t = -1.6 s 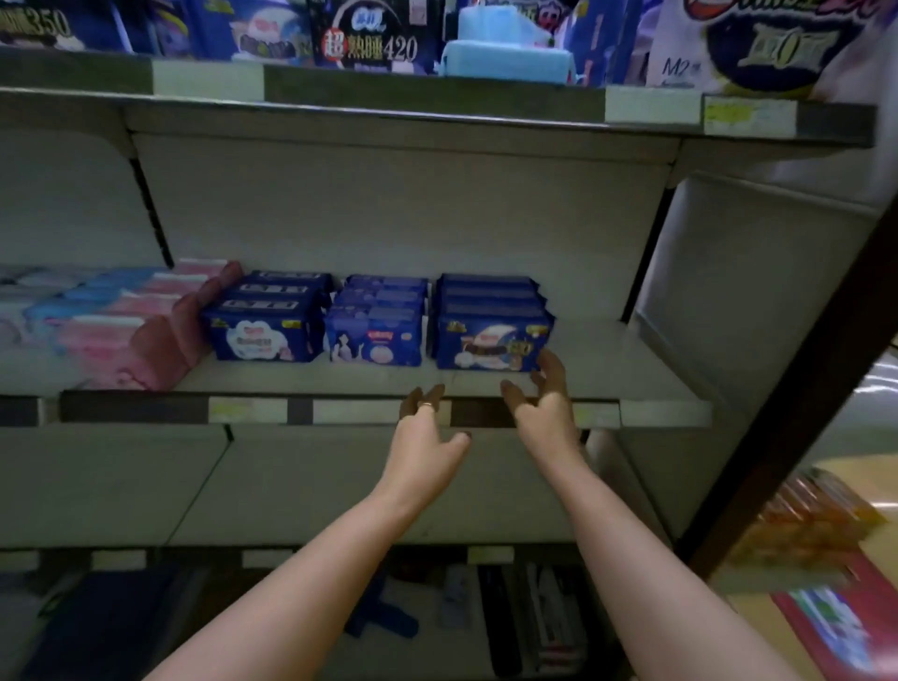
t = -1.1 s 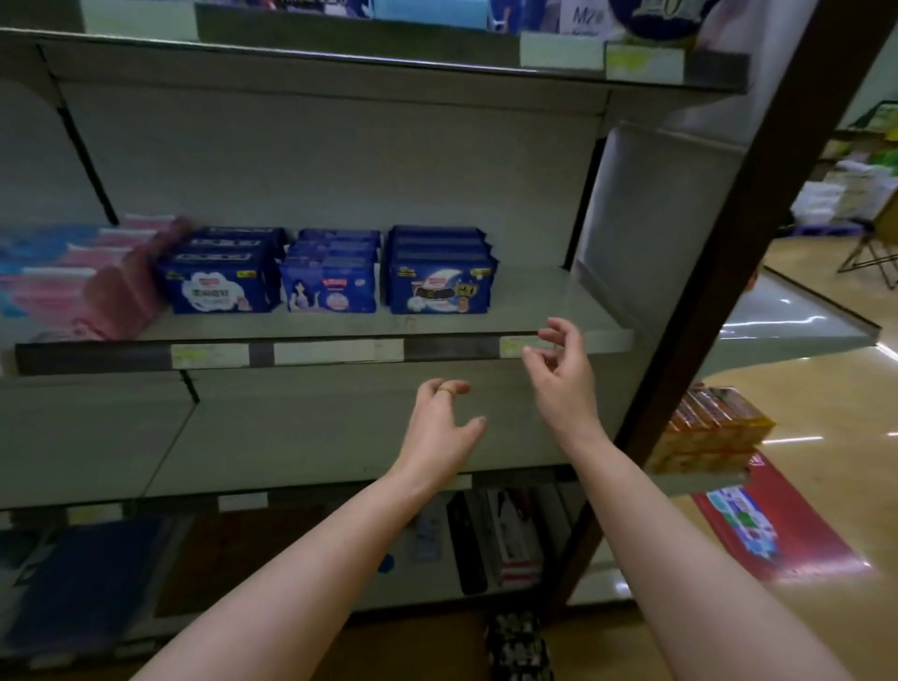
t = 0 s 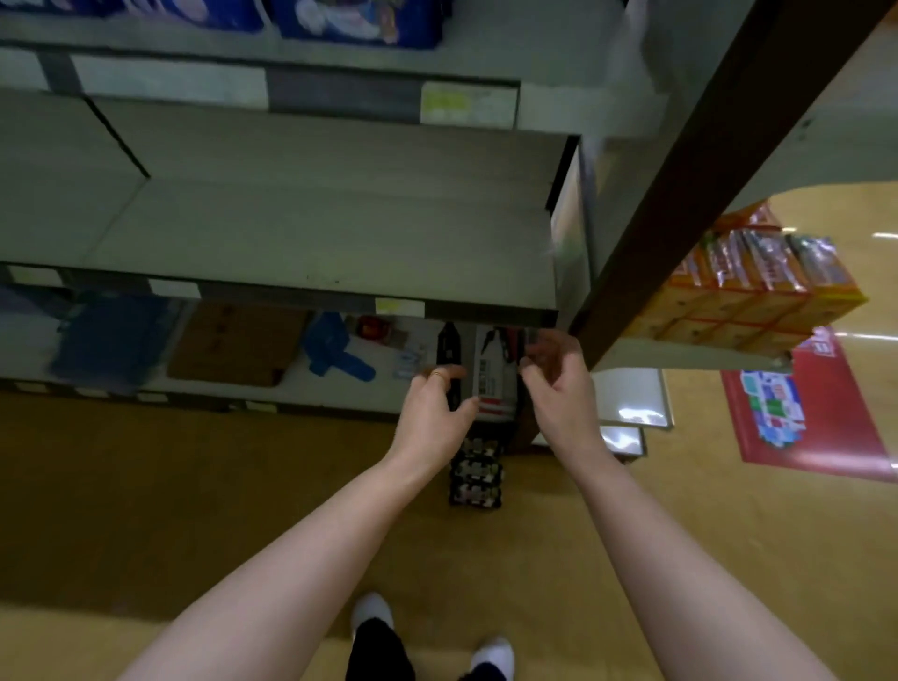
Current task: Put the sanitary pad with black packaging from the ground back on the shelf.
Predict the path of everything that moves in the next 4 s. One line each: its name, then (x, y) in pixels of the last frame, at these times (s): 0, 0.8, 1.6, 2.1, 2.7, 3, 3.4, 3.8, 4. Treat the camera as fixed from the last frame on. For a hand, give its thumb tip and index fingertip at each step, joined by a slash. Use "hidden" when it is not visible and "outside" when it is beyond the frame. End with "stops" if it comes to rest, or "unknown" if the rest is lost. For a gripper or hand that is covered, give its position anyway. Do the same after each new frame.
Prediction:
black sanitary pad pack: (476, 496) (476, 496) (470, 498) (463, 472) (442, 439) (444, 411) (452, 312) (422, 142) (399, 47)
left hand: (478, 391)/(465, 357) (441, 464)/(435, 445) (458, 482)/(454, 459) (450, 472)/(447, 454) (431, 447)/(429, 436) (425, 420)/(423, 405) (424, 330)/(419, 309) (379, 185)/(374, 138) (377, 121)/(354, 41)
right hand: (522, 360)/(531, 337) (461, 461)/(467, 444) (466, 501)/(469, 481) (468, 454)/(462, 444) (457, 427)/(460, 415) (464, 401)/(467, 388) (486, 306)/(494, 284) (433, 126)/outside (415, 127)/outside

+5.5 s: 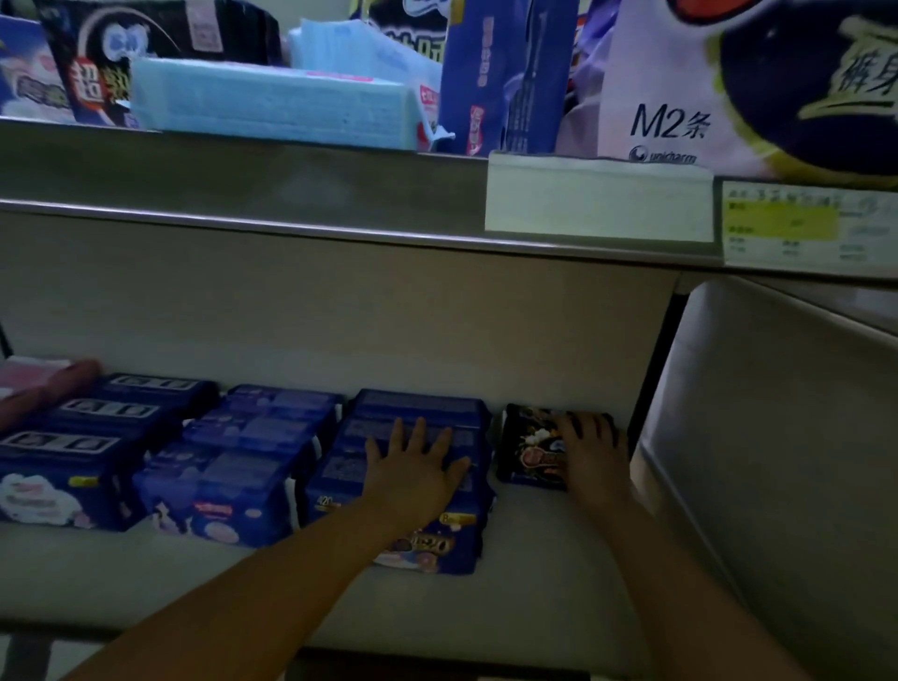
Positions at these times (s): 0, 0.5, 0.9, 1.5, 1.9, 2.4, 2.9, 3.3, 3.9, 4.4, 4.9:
black sanitary pad pack: (550, 448) (547, 441) (553, 428) stops
left hand: (463, 459)/(447, 420) (455, 429)/(428, 394) (498, 553)/(486, 503) outside outside outside outside outside outside outside outside
right hand: (578, 500)/(563, 448) (538, 455)/(552, 405) (558, 505)/(553, 478) outside outside outside outside outside outside outside outside

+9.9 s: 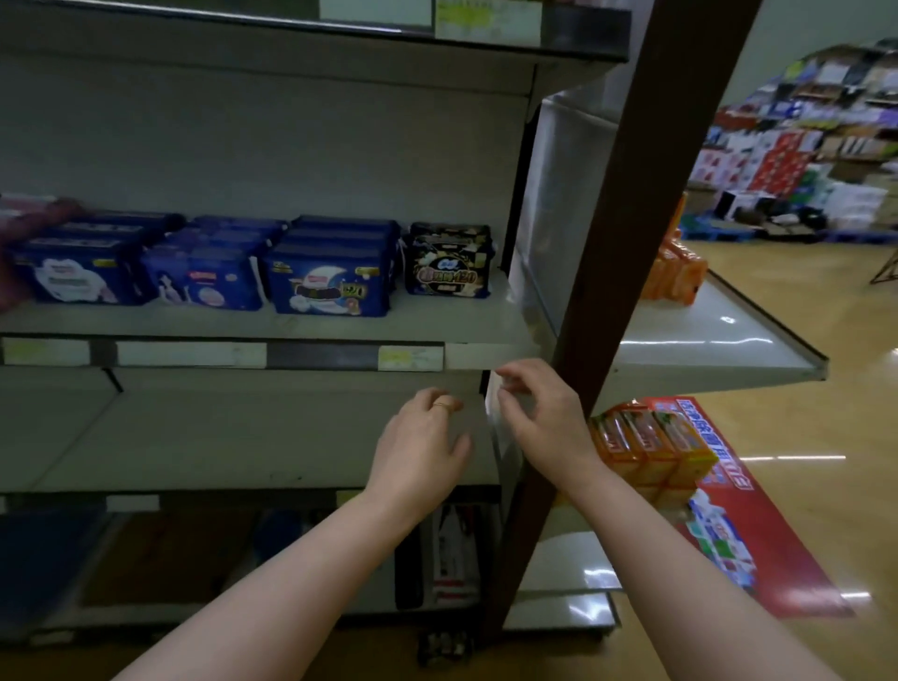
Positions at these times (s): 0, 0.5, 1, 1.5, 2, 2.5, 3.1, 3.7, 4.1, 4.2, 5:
black sanitary pad pack: (445, 646) (445, 646) (445, 646) (445, 646) (445, 646) (445, 646) (441, 651) (437, 669) (434, 650) (427, 643) (415, 641)
left hand: (471, 419)/(461, 384) (417, 435)/(420, 408) (403, 525)/(404, 505) (404, 626)/(406, 616) (405, 658)/(403, 644) (408, 675)/(408, 659) (406, 679)/(405, 661) outside/(394, 649) (416, 660)/(417, 646) (413, 654)/(414, 642) (396, 650)/(399, 638)
right hand: (503, 392)/(494, 369) (453, 424)/(447, 405) (446, 510)/(438, 494) (455, 584)/(450, 577) (439, 617)/(435, 612) (439, 634)/(438, 627) (441, 671)/(445, 629) (437, 664)/(437, 648) (445, 642)/(436, 620) (443, 637)/(436, 617) (431, 632)/(431, 607)

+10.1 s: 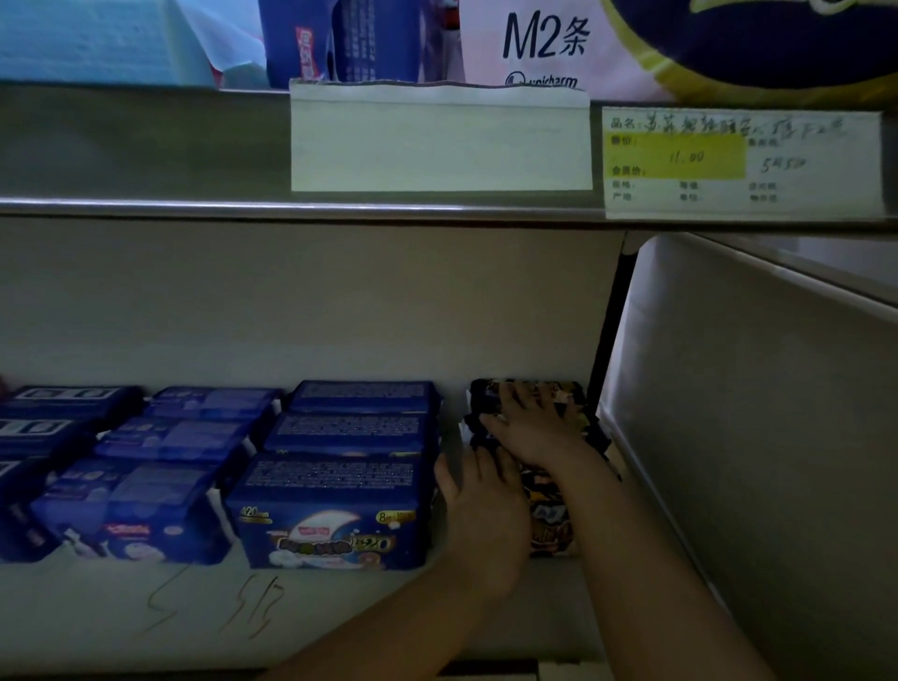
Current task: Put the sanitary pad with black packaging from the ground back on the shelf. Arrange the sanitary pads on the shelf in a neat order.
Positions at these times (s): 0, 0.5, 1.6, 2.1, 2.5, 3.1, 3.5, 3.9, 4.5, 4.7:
black sanitary pad pack: (544, 513) (545, 505) (574, 494) stops
blue sanitary pad pack with moon design: (328, 517) (328, 517) (328, 517) (328, 517) (323, 520) (357, 523) (366, 520) (371, 516) stops
blue sanitary pad pack with moon design: (351, 431) (351, 431) (351, 431) (351, 431) (353, 429) (368, 432) (375, 429) (379, 426) (374, 427) (368, 428)
blue sanitary pad pack with moon design: (363, 395) (363, 395) (363, 395) (363, 395) (366, 395) (377, 397) (380, 395) (383, 393) (381, 393) (375, 393)
left hand: (505, 582)/(495, 501) (524, 606)/(495, 503) (368, 532)/(338, 484) (330, 512)/(292, 419) (328, 529)/(296, 475) (361, 615)/(314, 524) (377, 582)/(314, 491) (371, 507)/(325, 423) stops
right hand: (482, 412)/(503, 377) (482, 407)/(502, 376) (360, 368)/(359, 380) (321, 398)/(348, 381) (326, 411)/(355, 383) (337, 415)/(367, 388) (342, 410)/(368, 383) (347, 409)/(374, 383) (337, 402)/(370, 382) (349, 417)/(377, 393)

